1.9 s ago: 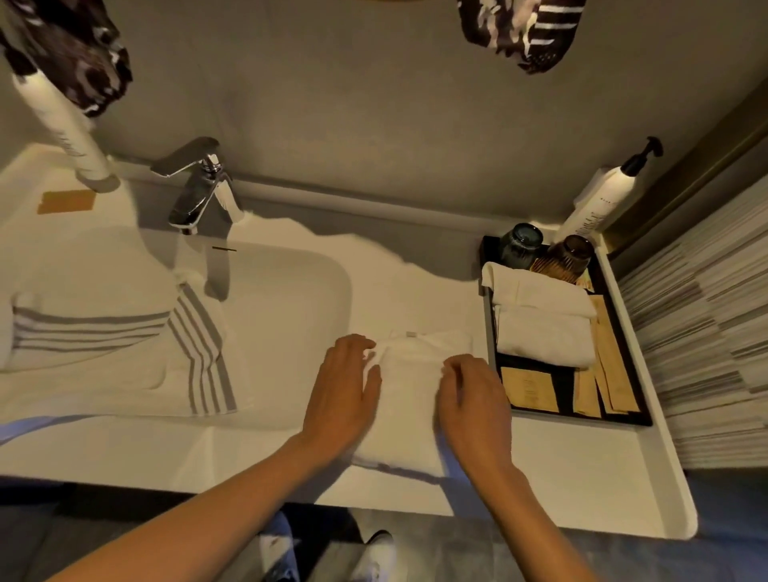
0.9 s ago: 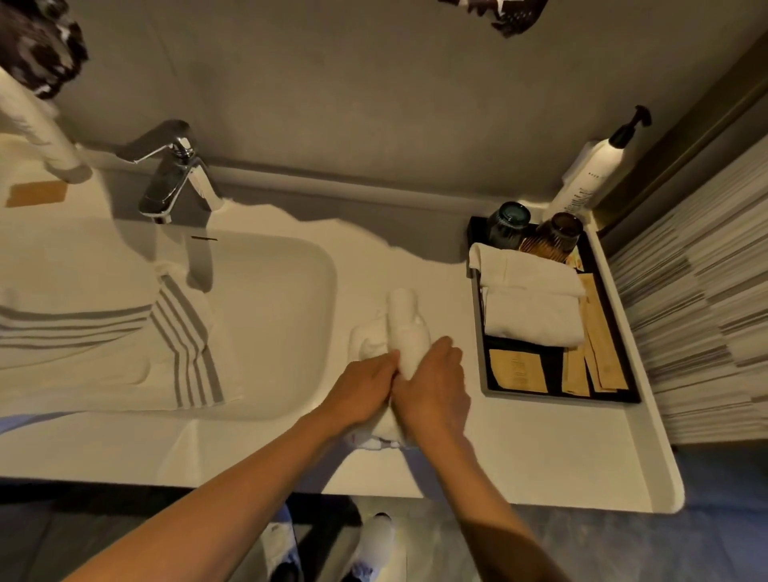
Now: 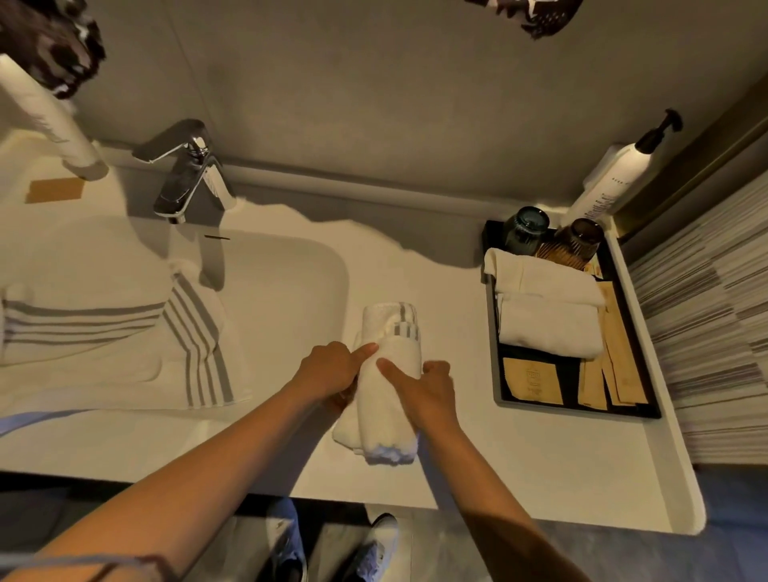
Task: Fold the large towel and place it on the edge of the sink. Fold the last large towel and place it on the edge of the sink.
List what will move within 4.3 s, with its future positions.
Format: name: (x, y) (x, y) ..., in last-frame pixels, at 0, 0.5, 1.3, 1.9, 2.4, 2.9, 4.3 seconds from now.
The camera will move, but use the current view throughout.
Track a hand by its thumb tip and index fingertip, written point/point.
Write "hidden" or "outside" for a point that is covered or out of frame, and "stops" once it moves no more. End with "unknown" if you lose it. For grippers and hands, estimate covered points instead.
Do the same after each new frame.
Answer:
white towel with gray stripes: (385, 384) (378, 379) (373, 328) (269, 195) (277, 194) stops
white towel with gray stripes: (110, 354) (110, 354) (110, 354) (110, 354) (110, 354) (70, 360) (310, 268)
left hand: (378, 340)/(354, 378) (367, 340)/(353, 380) (382, 309)/(372, 318) (274, 191)/(287, 209) (287, 214)/(293, 239) (158, 315)/(165, 328) (78, 177)/(97, 163)
right hand: (380, 359)/(416, 361) (358, 364)/(382, 378) (370, 381)/(381, 364) (312, 188)/(332, 190) (307, 198)/(319, 168) (211, 296)/(213, 285) (477, 206)/(493, 182)

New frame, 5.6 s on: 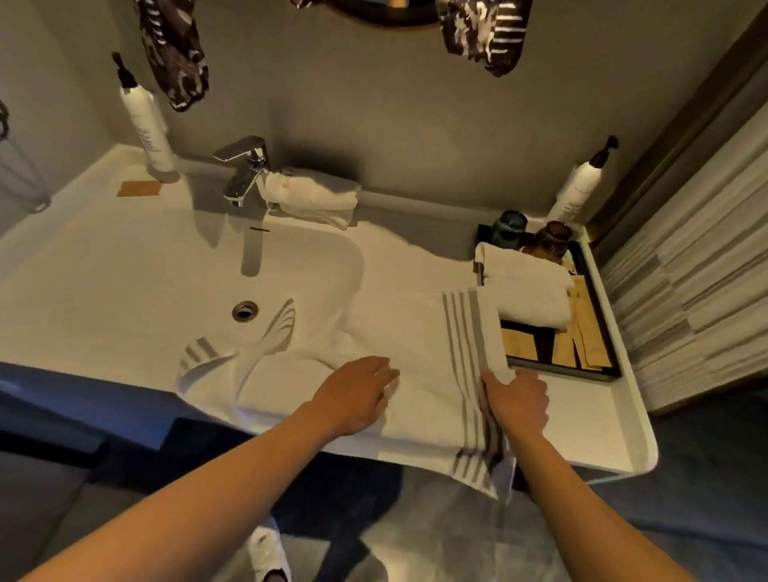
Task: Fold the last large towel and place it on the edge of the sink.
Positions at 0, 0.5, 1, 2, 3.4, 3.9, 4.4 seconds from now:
white towel with gray stripes: (384, 372) (442, 358) (407, 363) (299, 357) (307, 340) (332, 364) (405, 339)
left hand: (387, 389)/(395, 368) (425, 374)/(418, 340) (328, 356)/(305, 331) (222, 339)/(237, 357) (183, 349)/(168, 359) (291, 344)/(262, 342) (343, 293)/(329, 312)
right hand: (483, 369)/(514, 378) (621, 306)/(612, 315) (475, 249)/(479, 252) (264, 305)/(275, 290) (250, 338)/(255, 348) (411, 298)/(421, 308) (377, 261)/(377, 262)

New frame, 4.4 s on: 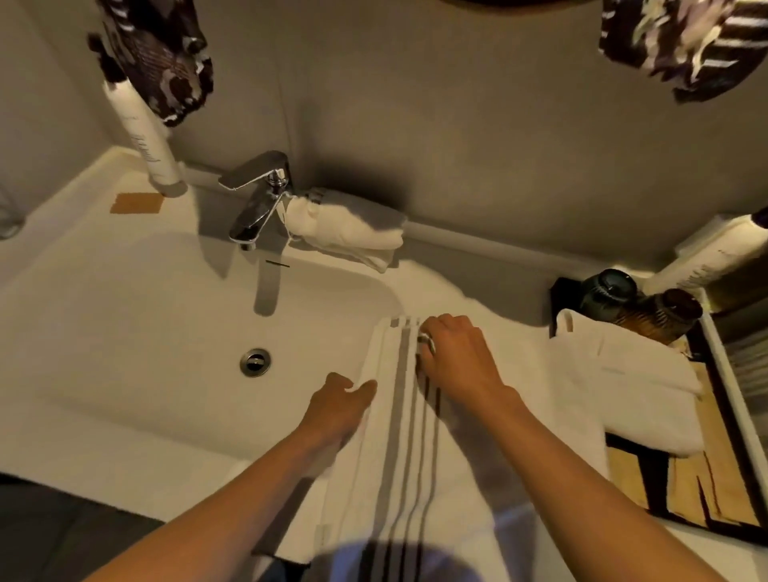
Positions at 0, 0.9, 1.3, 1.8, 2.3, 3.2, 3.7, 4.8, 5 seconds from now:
white towel with gray stripes: (462, 462) (457, 428) (462, 453) (453, 481) (450, 484) (452, 476) (448, 462) (556, 525) (623, 547)
left hand: (379, 380)/(357, 395) (379, 337)/(383, 356) (379, 446)/(367, 410) (423, 541)/(422, 482) outside/(416, 554) (353, 373)/(358, 347) (458, 475)/(463, 423) (491, 550)/(499, 509) (467, 538)/(466, 481)
right hand: (427, 338)/(426, 335) (387, 330)/(385, 315) (396, 374)/(397, 349) (433, 516)/(453, 470) outside/(486, 564) (597, 442)/(608, 426) (488, 463)/(494, 418) (673, 550)/(687, 537) (750, 579)/outside

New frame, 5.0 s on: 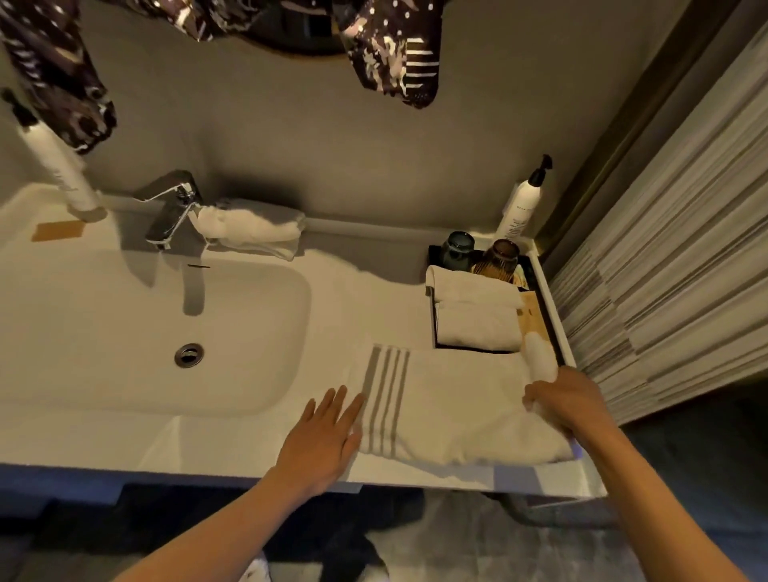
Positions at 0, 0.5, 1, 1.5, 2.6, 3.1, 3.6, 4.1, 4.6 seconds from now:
white towel with gray stripes: (458, 406) (394, 405) (393, 403) (401, 403) (375, 394) (402, 401) (381, 392) (362, 401) (364, 398)
left hand: (358, 429)/(359, 395) (339, 379)/(342, 377) (375, 423)/(381, 387) (381, 413)/(394, 408) (380, 372)/(383, 401) (395, 418)/(398, 417) (393, 396)/(396, 409) (356, 395)/(327, 415) (363, 385)/(346, 410)
right hand: (523, 398)/(541, 393) (450, 366)/(439, 363) (387, 412)/(387, 382) (418, 406)/(436, 401) (367, 414)/(398, 399) (419, 427)/(437, 420) (371, 468)/(378, 424) (324, 466)/(334, 448) (355, 410)/(375, 408)

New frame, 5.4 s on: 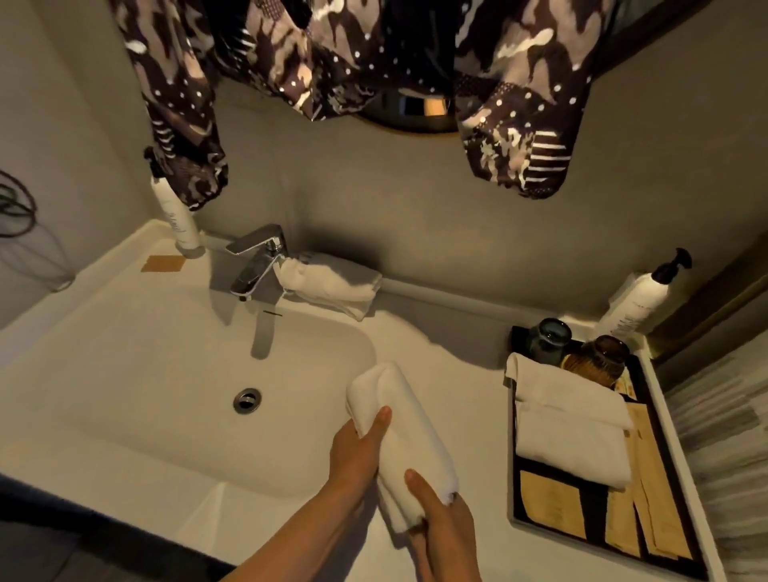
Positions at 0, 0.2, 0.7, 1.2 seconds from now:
white towel with gray stripes: (402, 444) (407, 392) (425, 305) (421, 299)
left hand: (390, 407)/(387, 420) (389, 379)/(390, 390) (416, 301)/(414, 315) (415, 295)/(421, 330)
right hand: (392, 474)/(412, 473) (417, 415)/(433, 415) (432, 289)/(461, 312) (464, 278)/(482, 293)

